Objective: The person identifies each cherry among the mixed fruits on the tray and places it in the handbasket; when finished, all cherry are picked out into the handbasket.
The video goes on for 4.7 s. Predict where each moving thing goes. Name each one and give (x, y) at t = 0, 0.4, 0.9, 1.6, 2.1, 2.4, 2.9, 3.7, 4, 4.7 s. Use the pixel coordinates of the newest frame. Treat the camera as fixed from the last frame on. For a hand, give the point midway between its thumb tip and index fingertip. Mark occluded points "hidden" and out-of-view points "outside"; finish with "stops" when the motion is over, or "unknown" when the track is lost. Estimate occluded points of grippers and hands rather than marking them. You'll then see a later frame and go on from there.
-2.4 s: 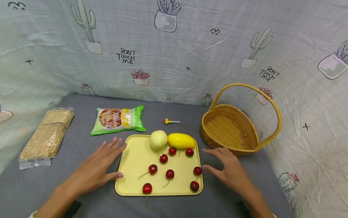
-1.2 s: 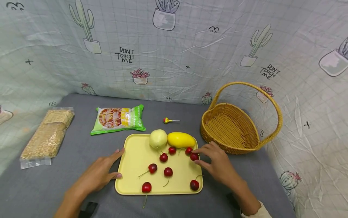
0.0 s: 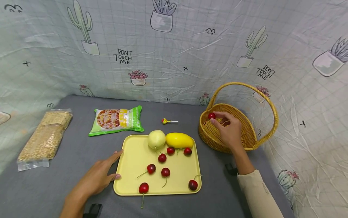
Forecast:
red cherry: (212, 116) (212, 113) (211, 117) (209, 125) stops
right hand: (212, 117) (212, 112) (211, 117) (209, 125) (210, 115) (211, 112) (200, 127) (187, 154) (186, 156) (185, 161)

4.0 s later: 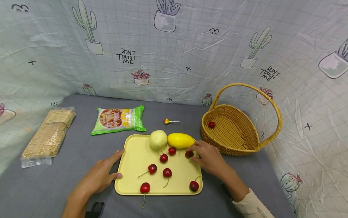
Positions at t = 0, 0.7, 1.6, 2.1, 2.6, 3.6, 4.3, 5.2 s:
red cherry: (189, 154) (188, 158) (195, 133) (205, 121) (213, 113) (220, 118) (218, 124) (218, 123)
right hand: (187, 157) (186, 161) (195, 137) (205, 122) (213, 114) (220, 118) (218, 123) (221, 109)

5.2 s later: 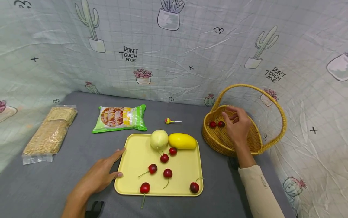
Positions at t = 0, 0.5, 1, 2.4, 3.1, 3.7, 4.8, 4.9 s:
dark red cherry: (194, 188) (194, 188) (194, 188) (192, 186) (191, 159) (201, 139) (218, 120) (218, 120)
right hand: (224, 110) (205, 131) (194, 160) (190, 189) (190, 162) (201, 141) (217, 121) (217, 120)

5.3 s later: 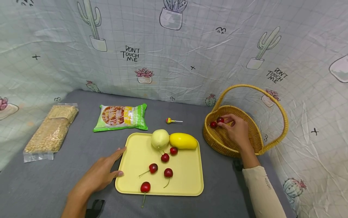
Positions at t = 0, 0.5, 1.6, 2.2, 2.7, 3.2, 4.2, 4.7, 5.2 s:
dark red cherry: (220, 121) (220, 127) stops
red cherry: (169, 173) (169, 173) (169, 173) (169, 173) (169, 173) (169, 173) (171, 169) (182, 150) (203, 129)
right hand: (219, 120) (218, 127) (225, 116) (197, 135) (176, 159) (169, 176) (169, 172) (180, 153) (200, 131)

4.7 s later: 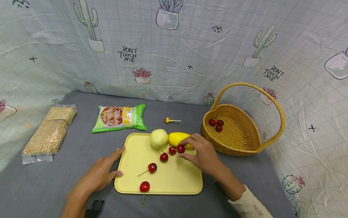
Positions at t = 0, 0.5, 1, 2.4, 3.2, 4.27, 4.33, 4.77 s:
red cherry: (181, 149) (201, 128) (216, 119) (231, 124) (227, 126) stops
right hand: (178, 152) (199, 130) (214, 120) (228, 124) (229, 119) (193, 133) (190, 137) (174, 152)

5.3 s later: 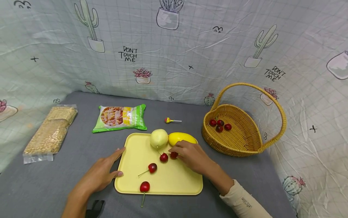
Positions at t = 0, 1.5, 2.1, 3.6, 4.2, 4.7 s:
red cherry: (174, 155) (195, 135) (215, 126) (225, 130) (228, 131) hidden
right hand: (172, 156) (194, 138) (214, 127) (225, 129) (226, 120) (202, 130)

